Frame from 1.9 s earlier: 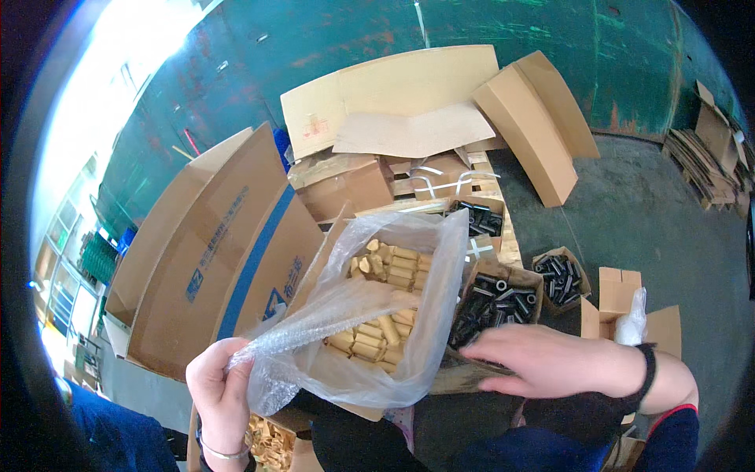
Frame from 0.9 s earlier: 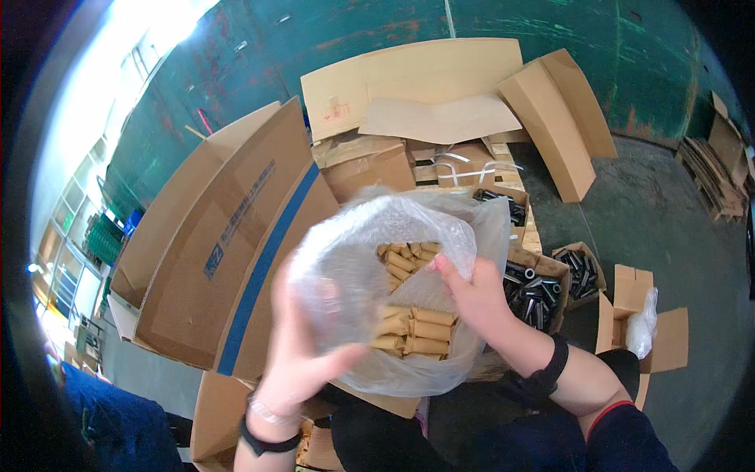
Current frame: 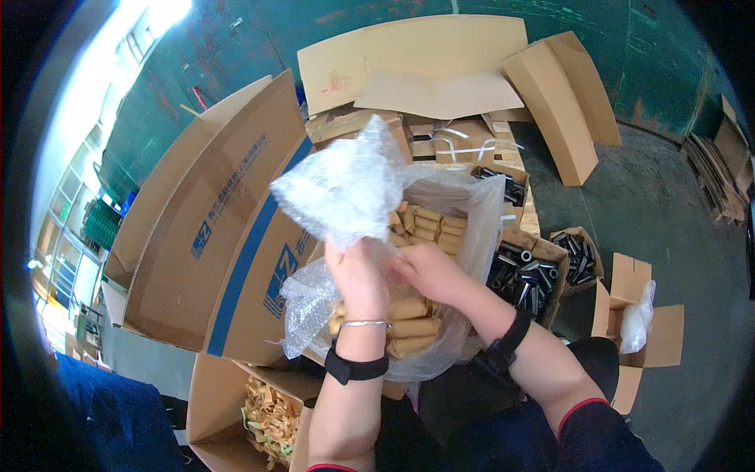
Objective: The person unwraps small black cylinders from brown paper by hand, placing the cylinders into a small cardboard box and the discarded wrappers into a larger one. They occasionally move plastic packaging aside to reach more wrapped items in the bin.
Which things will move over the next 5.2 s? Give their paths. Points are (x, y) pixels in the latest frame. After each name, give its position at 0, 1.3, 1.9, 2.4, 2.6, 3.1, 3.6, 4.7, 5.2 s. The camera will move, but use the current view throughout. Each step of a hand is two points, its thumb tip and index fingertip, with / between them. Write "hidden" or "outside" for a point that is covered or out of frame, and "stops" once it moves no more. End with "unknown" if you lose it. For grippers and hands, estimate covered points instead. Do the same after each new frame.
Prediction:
clear bubble wrap sheet: (340, 201) (400, 215) (491, 215) (593, 276) (631, 331) (665, 302) (627, 331) (642, 339) (642, 339)
black cylinder in brown paper: hidden hidden hidden hidden hidden hidden hidden (453, 292) (475, 304)
left hand: (357, 231)/(355, 216) (344, 227)/(346, 210) (431, 216)/(462, 228) (606, 357)/(611, 333) (610, 353)/(613, 323) (541, 393)/(550, 362) (325, 395)/(323, 368) (448, 307)/(441, 277) (477, 299)/(477, 262)
right hand: (389, 268)/(396, 275) (417, 252)/(411, 208) (491, 188)/(477, 189) (617, 313)/(595, 295) (643, 350)/(621, 316) (663, 329)/(674, 310) (595, 365)/(591, 360) (466, 306)/(460, 271) (484, 269)/(476, 271)

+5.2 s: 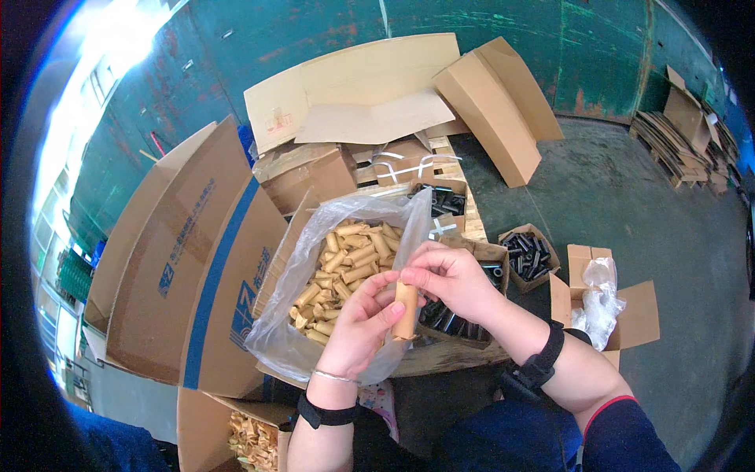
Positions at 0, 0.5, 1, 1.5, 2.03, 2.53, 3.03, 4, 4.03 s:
black cylinder in brown paper: (405, 310) (399, 309) (392, 302) (394, 291) (352, 306) (385, 297) (384, 300) (384, 307) (385, 307)
left hand: (404, 305)/(402, 272) (391, 310)/(386, 264) (392, 306)/(390, 300) (379, 297)/(376, 296) (314, 290)/(314, 286) (365, 295)/(374, 311) (359, 301)/(363, 320) (365, 297)/(374, 306) (364, 297)/(374, 306)
right hand: (405, 277)/(401, 280) (406, 284)/(400, 287) (408, 304)/(411, 297) (399, 271)/(399, 280) (415, 281)/(407, 283) (393, 315)/(410, 301) (389, 319)/(409, 308) (388, 330)/(392, 327) (389, 331)/(392, 329)

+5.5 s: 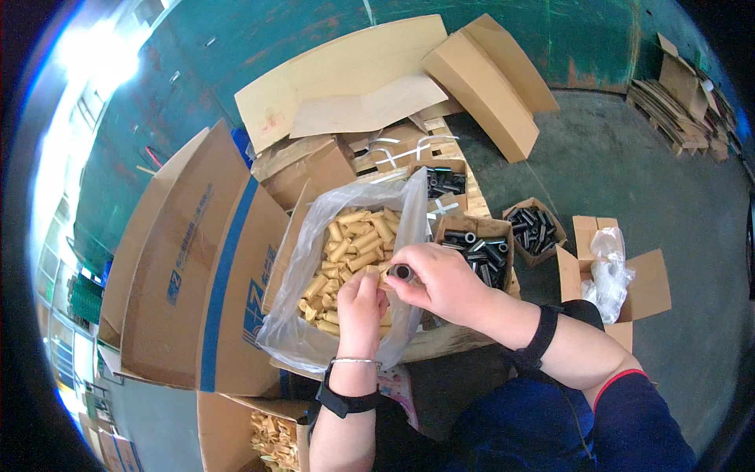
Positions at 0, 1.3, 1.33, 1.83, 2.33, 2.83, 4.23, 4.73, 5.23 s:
brown paper wrapper: (380, 274) (409, 322) (411, 321) (226, 424) hidden hidden hidden hidden hidden
black cylinder in brown paper: hidden hidden hidden hidden hidden hidden (397, 296) (407, 311) (359, 305)
left hand: (372, 271)/(381, 286) (393, 273)/(426, 275) (390, 272)/(422, 273) (204, 397)/(215, 401) (303, 336)/(305, 323) (367, 322)/(366, 312) (380, 294)/(377, 292) (390, 301)/(392, 299) (326, 292)/(323, 291)
right hand: (392, 285)/(400, 265) (422, 270)/(401, 251) (415, 278)/(396, 256) (392, 305)/(382, 277) (404, 306)/(401, 283) (409, 300)/(405, 282) (397, 295)/(391, 278) (402, 286)/(402, 288) (416, 270)/(405, 273)

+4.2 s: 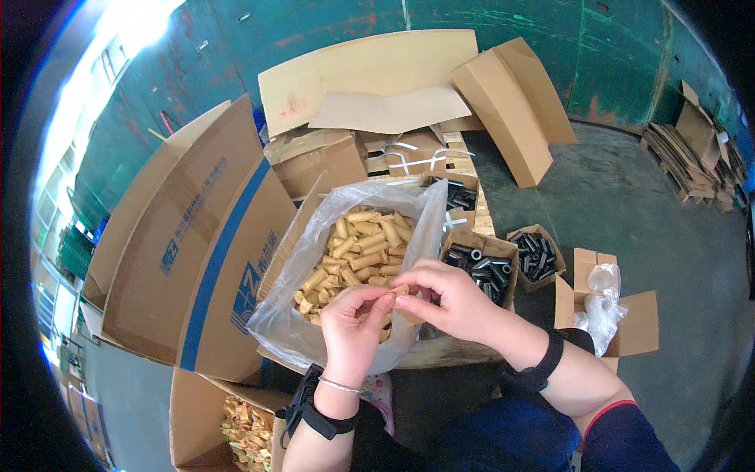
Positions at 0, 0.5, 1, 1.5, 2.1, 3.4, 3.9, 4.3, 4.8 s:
black cylinder in brown paper: (403, 301) (412, 317) (365, 305) (392, 298) (420, 276) (416, 284) (417, 257) (420, 265) (424, 277)
left hand: (386, 297)/(383, 294) (398, 305)/(400, 303) (334, 287)/(330, 285) (369, 291)/(368, 278) (402, 289)/(404, 290) (391, 278)/(403, 298) (406, 271)/(410, 280) (412, 278)/(410, 289) (409, 286)/(411, 297)
right hand: (405, 300)/(401, 282) (411, 292)/(410, 293) (425, 278)/(413, 279) (391, 324)/(409, 303) (412, 300)/(433, 288) (429, 301)/(434, 285) (420, 264)/(435, 271) unknown

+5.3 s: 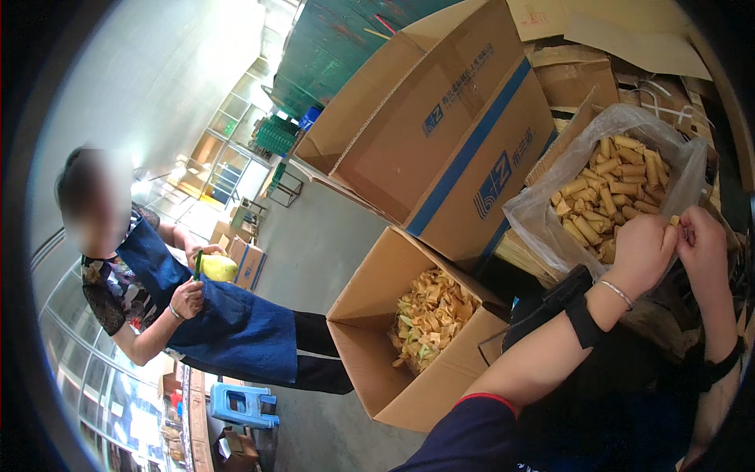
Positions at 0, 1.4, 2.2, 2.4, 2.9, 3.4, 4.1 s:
black cylinder in brown paper: (677, 225) (667, 208) (653, 239) (657, 226) (663, 245) (611, 203) (644, 201)
torn piece of brown paper: hidden hidden hidden hidden hidden (670, 231) (665, 253)
brown paper wrapper: hidden hidden hidden hidden hidden (602, 194) (636, 198)
left hand: (667, 225)/(659, 238) (650, 216)/(653, 238) (654, 201)/(662, 215) (652, 195)/(660, 203) (652, 204)/(667, 217) (582, 169)/(598, 187) (618, 181)/(621, 191)
right hand: (684, 225)/(689, 227) (684, 197)/(682, 205) (662, 245)/(668, 242) (678, 214)/(675, 223) (680, 205)/(677, 219) (681, 199)/(678, 210) (658, 212)/(654, 212)

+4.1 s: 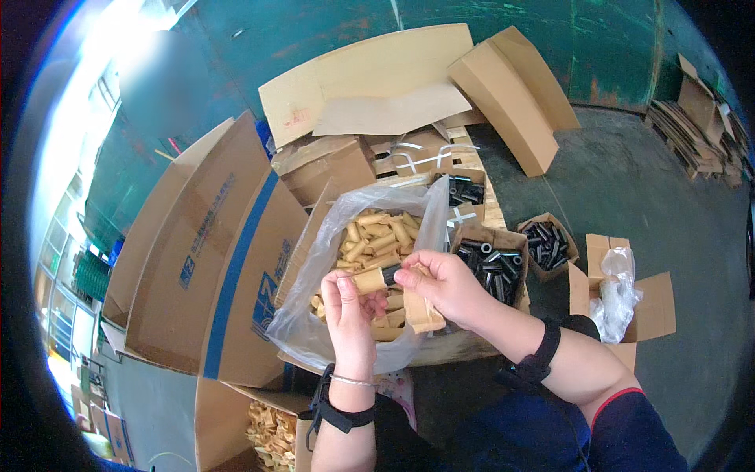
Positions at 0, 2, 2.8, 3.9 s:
black cylinder in brown paper: (379, 278) (422, 254) (417, 280) (477, 225)
torn piece of brown paper: (422, 309) hidden (456, 303) (504, 238)
brown paper wrapper: (368, 281) (411, 261) (409, 288) (320, 288)
left hand: (343, 276)/(352, 281) (367, 269)/(391, 276) (393, 291)/(399, 309) (292, 295)/(309, 293)

